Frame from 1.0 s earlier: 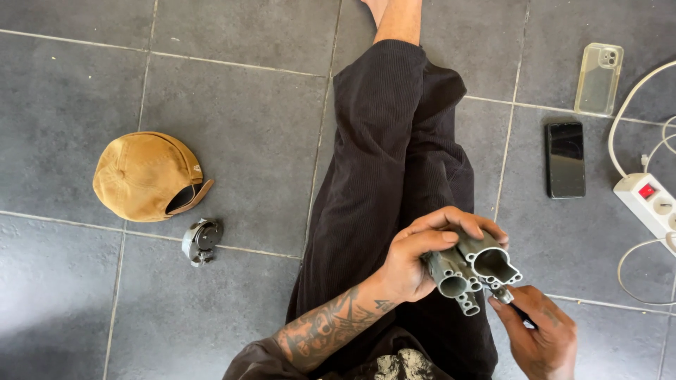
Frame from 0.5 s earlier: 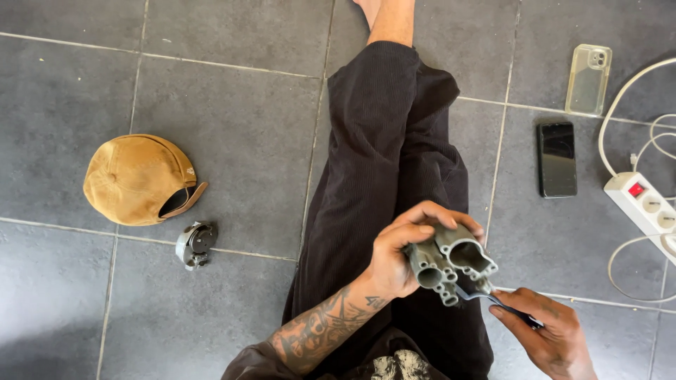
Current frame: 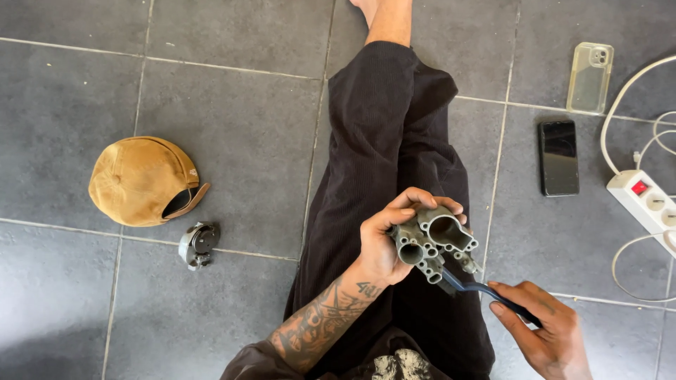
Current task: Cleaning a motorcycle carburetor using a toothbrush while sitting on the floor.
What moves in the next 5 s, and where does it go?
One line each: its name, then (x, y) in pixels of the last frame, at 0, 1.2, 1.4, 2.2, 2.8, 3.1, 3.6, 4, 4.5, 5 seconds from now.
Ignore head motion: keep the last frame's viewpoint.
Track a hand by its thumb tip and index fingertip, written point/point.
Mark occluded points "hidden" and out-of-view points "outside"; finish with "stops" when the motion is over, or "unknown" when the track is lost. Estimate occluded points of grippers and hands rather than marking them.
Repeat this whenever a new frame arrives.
grey metal carburetor body: (432, 243) (420, 245) (414, 238) (436, 247) (419, 235) (412, 228) (430, 240) (398, 222) (411, 237) (410, 236)
blue-handled brush: (488, 291) (473, 258) (465, 259) (478, 256) (597, 289) (550, 273) (490, 257) (533, 281) (472, 265) (522, 249)
left hand: (411, 215)/(432, 210) (423, 228)/(431, 228) (416, 224)/(422, 224) (430, 230)/(438, 231) (401, 220)/(416, 213) (386, 207)/(406, 202) (413, 234)/(439, 219) (373, 211)/(392, 202) (393, 227)/(410, 218) (377, 217)/(399, 214)
right hand: (493, 310)/(489, 286) (491, 280)/(479, 249) (489, 283)/(476, 253) (497, 279)/(486, 261) (584, 304)/(554, 307) (568, 305)/(556, 282) (502, 273)/(480, 250) (559, 311)/(542, 272) (503, 295)/(489, 266) (537, 289)/(537, 255)

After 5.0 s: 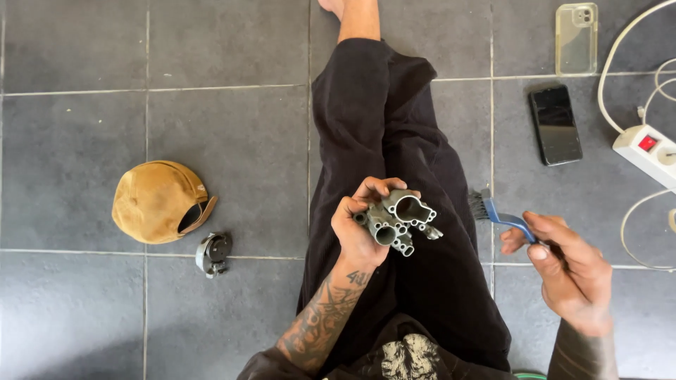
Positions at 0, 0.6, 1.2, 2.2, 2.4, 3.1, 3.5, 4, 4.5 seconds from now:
grey metal carburetor body: (398, 221) (376, 280) (365, 354) (387, 373) outside outside (357, 365) outside (331, 284)
blue-handled brush: (510, 220) (445, 270) (463, 290) (483, 305) (465, 337) (445, 356) (441, 316) (460, 342) (480, 216)
left hand: (365, 207)/(384, 200) (341, 265)/(359, 257) (326, 344)/(347, 332) (344, 359)/(369, 349) (354, 369)/(380, 359) outside/(365, 371) (313, 353)/(334, 342) outside (283, 274)/(309, 256)
right hand: (530, 257)/(525, 223) (457, 271)/(455, 265) (475, 306)/(475, 295) (499, 326)/(496, 308) (494, 350)/(489, 322) (465, 363)/(464, 333) (463, 320)/(466, 298) (488, 340)/(499, 316) (479, 232)/(498, 216)

